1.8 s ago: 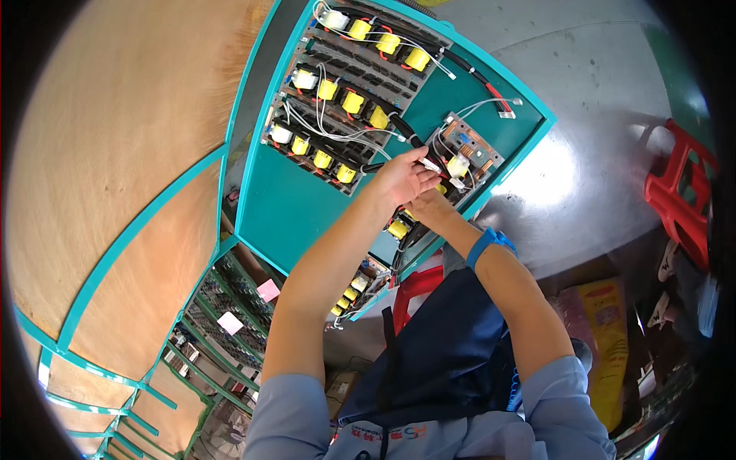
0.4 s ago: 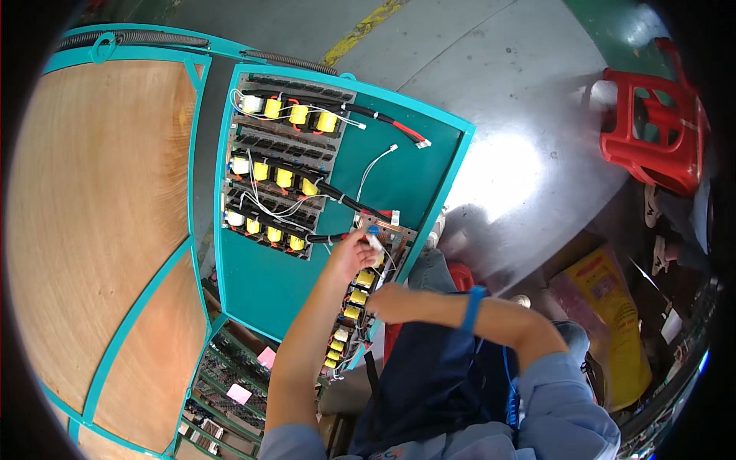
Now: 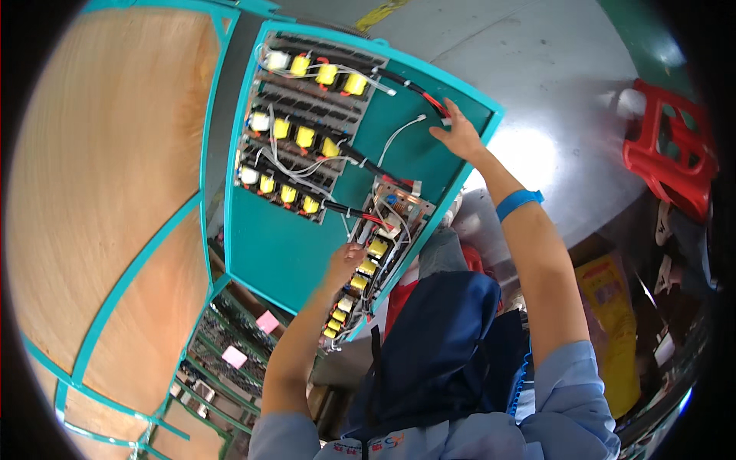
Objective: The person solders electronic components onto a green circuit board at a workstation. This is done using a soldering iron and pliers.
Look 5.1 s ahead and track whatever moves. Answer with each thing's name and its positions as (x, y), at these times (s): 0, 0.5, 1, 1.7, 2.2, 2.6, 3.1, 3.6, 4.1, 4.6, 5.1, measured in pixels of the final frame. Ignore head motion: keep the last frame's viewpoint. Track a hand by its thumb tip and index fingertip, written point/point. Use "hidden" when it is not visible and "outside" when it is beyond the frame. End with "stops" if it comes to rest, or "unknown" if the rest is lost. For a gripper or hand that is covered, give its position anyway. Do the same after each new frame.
long circuit board with yellow transformers and wires: hidden hidden outside outside (627, 441) outside outside outside outside outside outside
left hand: (362, 251)/(360, 254) (352, 277)/(353, 277) (424, 226)/(423, 207) unknown
right hand: (430, 128)/(445, 99) (435, 151)/(450, 134) (503, 361)/(509, 347) outside outside outside outside outside outside outside outside

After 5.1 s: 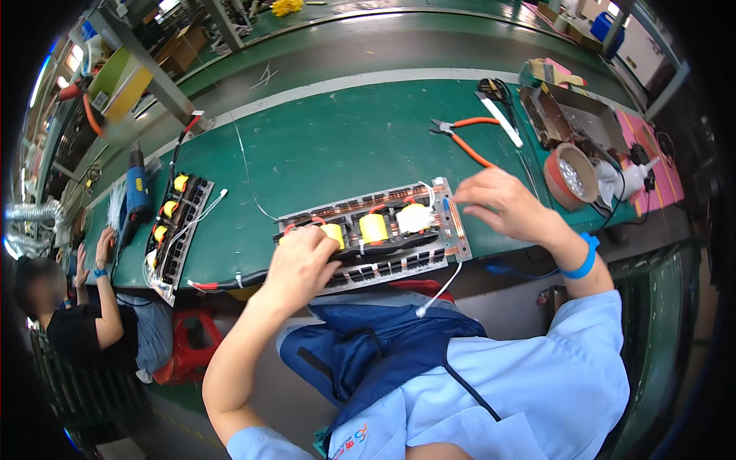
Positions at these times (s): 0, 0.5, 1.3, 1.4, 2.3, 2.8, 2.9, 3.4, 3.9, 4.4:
left hand: (334, 266)/(331, 251) (296, 266)/(302, 209) (288, 267)/(291, 214) (288, 269)/(290, 215) (288, 268)/(288, 226) (286, 285)/(284, 244) (281, 285)/(280, 246) (279, 287)/(277, 251) (280, 291)/(280, 254) (278, 292)/(276, 258)
right hand: (470, 212)/(461, 202) (462, 294)/(457, 284) (477, 242)/(476, 238) (467, 242)/(465, 238) (448, 250)/(448, 245) (461, 215)/(456, 205) (450, 228)/(442, 223) (462, 228)/(460, 223) (462, 264)/(456, 257) (445, 274)/(441, 269)

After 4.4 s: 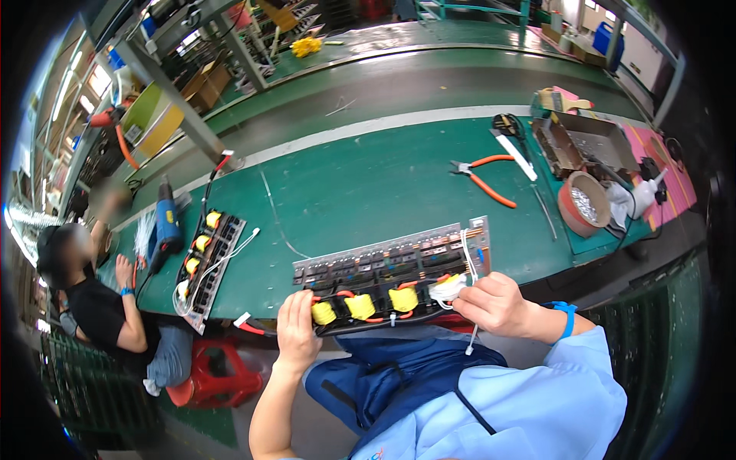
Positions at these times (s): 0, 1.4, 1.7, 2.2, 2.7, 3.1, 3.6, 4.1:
long circuit board with yellow transformers and wires: (393, 284) (395, 289) (396, 291) (395, 305) (403, 287) (428, 295) (422, 294) (409, 261)
left hand: (310, 326)/(310, 294) (312, 329)/(310, 301) (306, 337)/(309, 308) (302, 350)/(311, 327) (330, 326)/(333, 302) (343, 340)/(349, 324) (321, 351)/(321, 322) (327, 319)/(321, 283)
right hand: (468, 308)/(464, 304) (475, 226)/(467, 223) (492, 235)/(481, 228) (511, 223)/(504, 216) (505, 192)/(502, 191) (540, 198)/(536, 199) (594, 190)/(599, 178) (551, 299)/(544, 309)

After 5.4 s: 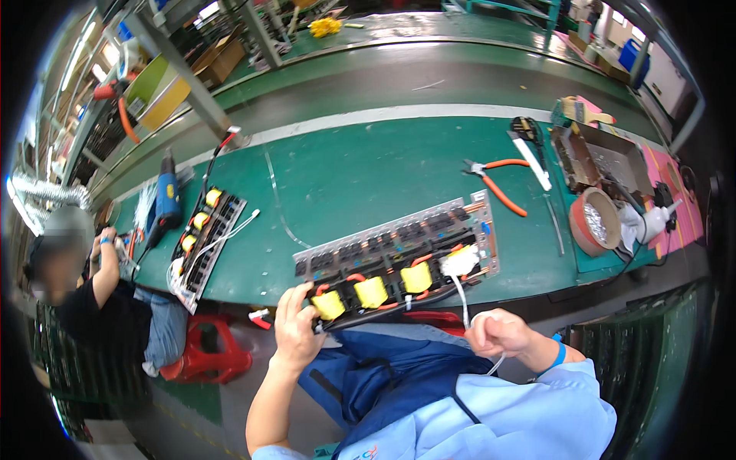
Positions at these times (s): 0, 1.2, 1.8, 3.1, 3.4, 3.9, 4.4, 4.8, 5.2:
left hand: (318, 322)/(315, 310) (319, 304)/(310, 292) (316, 307)/(312, 291) (310, 308)/(307, 282) (310, 306)/(310, 263) (319, 308)/(313, 257) (321, 306)/(313, 258) (306, 305)/(299, 257) (449, 410)/(439, 361)
right hand: (492, 319)/(482, 348) (457, 337)/(458, 352) (460, 343)/(464, 352) (448, 353)/(454, 350) (442, 354)/(447, 345) (442, 378)/(457, 362) (478, 359)/(457, 358) (601, 305)/(546, 287) (431, 416)/(419, 357)

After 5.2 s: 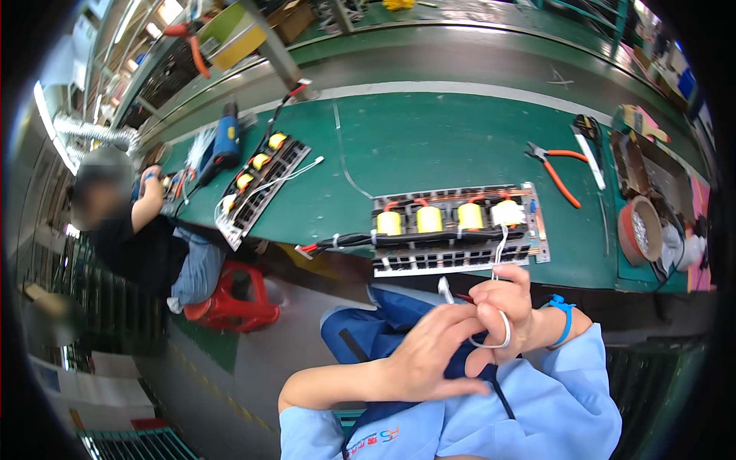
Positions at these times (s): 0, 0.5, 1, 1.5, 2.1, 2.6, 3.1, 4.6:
left hand: (481, 379)/(485, 320) (402, 318)/(399, 305) (394, 273)/(392, 271) (393, 271)/(392, 272) (398, 272)/(394, 272) (397, 271)/(393, 274) (394, 285)/(390, 286) (443, 341)/(440, 335)
right hand: (466, 378)/(471, 308) (467, 351)/(477, 334) (474, 332)/(470, 326) (472, 332)/(470, 328) (467, 334)/(466, 330) (466, 335)/(466, 331) (464, 335)/(464, 330) (638, 231)/(641, 219)

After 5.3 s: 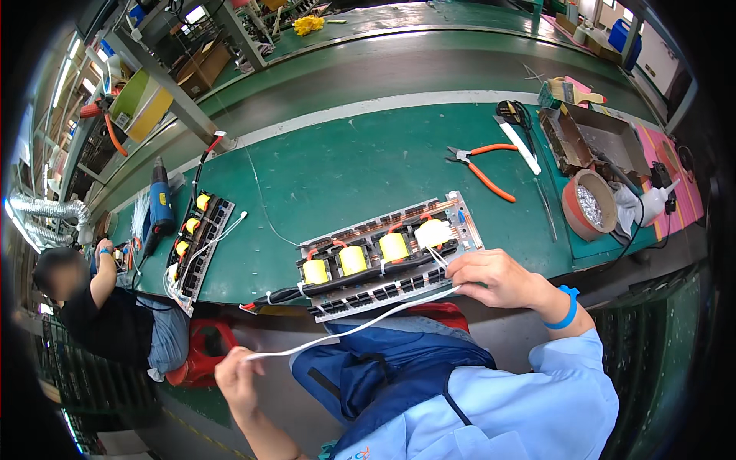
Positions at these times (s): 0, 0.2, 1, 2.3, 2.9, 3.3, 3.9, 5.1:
left hand: (248, 356)/(259, 360) (227, 311)/(231, 307) (327, 295)/(313, 247) (320, 276)/(317, 259) (314, 296)/(298, 276) (320, 297)/(302, 254) (318, 302)/(306, 256) (307, 306)/(295, 281)
right hand: (457, 290)/(459, 283) (431, 267)/(429, 260) (442, 254)/(433, 234) (380, 272)/(383, 267) (446, 262)/(440, 255) (460, 254)/(448, 245) (474, 254)/(470, 247) (481, 269)/(474, 262)

